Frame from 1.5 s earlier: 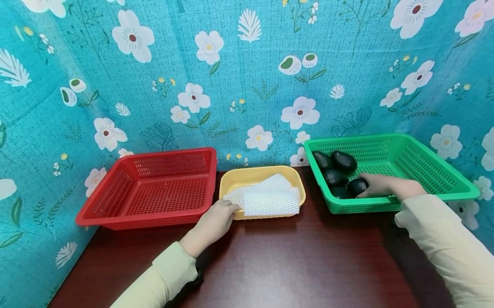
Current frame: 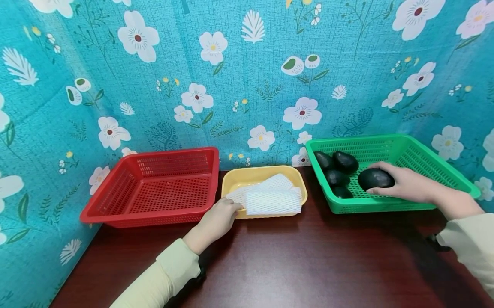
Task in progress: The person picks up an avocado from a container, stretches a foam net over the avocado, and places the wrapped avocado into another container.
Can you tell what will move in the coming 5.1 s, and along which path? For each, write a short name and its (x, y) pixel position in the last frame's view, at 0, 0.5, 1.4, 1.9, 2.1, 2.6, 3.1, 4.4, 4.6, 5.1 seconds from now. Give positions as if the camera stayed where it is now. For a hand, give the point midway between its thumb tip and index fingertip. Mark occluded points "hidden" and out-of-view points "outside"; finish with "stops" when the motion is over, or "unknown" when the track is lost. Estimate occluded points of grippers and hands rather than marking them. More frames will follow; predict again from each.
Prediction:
dark avocado: (375, 181) (371, 182) (345, 204) (328, 225) (318, 229) (304, 238) (294, 243) (290, 247) stops
left hand: (244, 213) (244, 212) (244, 212) (244, 212) (244, 212) (244, 212) (244, 212) (245, 205) (248, 205) (255, 203)
right hand: (372, 180) (369, 181) (339, 205) (324, 228) (316, 233) (303, 242) (293, 247) stops

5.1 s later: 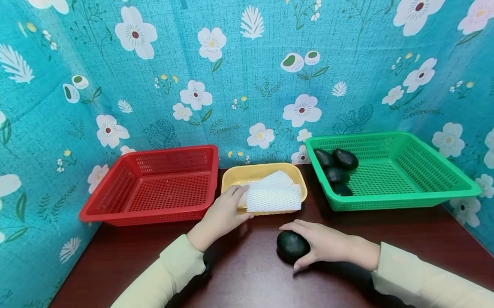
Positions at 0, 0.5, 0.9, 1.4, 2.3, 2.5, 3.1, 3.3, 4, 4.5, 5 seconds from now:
white foam net sleeve: (273, 198) (274, 199) (274, 200) (273, 200) (266, 195) (263, 196) (256, 206) (253, 207) (252, 215) stops
left hand: (255, 201) (260, 202) (261, 203) (261, 201) (254, 199) (253, 201) (246, 211) (245, 213) (248, 220) (261, 216) (257, 211)
right hand: (290, 248) (293, 243) (295, 239) (300, 227) (305, 209) (303, 206) (294, 209) (291, 210) (281, 215) (275, 218) (276, 224)

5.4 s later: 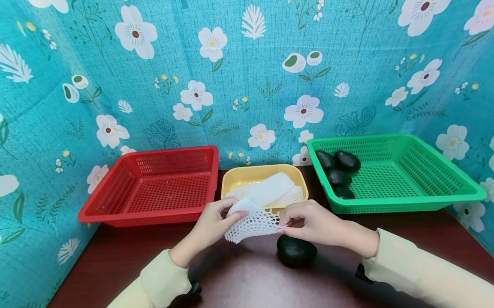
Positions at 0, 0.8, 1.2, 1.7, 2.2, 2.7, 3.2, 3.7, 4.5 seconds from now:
white foam net sleeve: (252, 222) (259, 230) (260, 227) (261, 225) (262, 227) (261, 222) (259, 219) (259, 218) (251, 213)
left hand: (252, 214) (261, 221) (257, 221) (252, 220) (264, 226) (267, 225) (252, 222) (261, 219) (261, 218)
right hand: (283, 233) (282, 224) (281, 232) (288, 231) (278, 228) (276, 236) (287, 233) (282, 229) (276, 220)

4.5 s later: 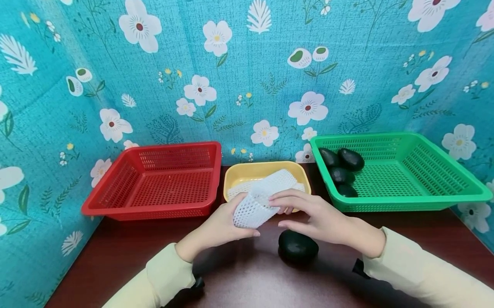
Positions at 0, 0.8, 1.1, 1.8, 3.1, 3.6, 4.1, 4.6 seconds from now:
dark avocado: (298, 247) (298, 247) (298, 247) (296, 246) (299, 232) (291, 223) (283, 223) (278, 223)
white foam net sleeve: (254, 210) (247, 219) (246, 223) (245, 227) (245, 224) (246, 225) stops
left hand: (263, 215) (252, 223) (250, 227) (249, 230) (248, 227) (249, 230) (252, 232) (254, 229)
right hand: (279, 217) (295, 229) (297, 237) (294, 244) (297, 233) (289, 225) (281, 225) (276, 225)

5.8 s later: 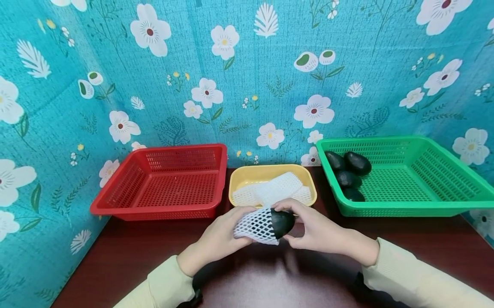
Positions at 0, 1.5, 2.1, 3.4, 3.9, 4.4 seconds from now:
dark avocado: (272, 222) (263, 222) stops
right hand: (283, 225) (285, 222) (285, 221) (287, 223) (289, 221) (298, 218)

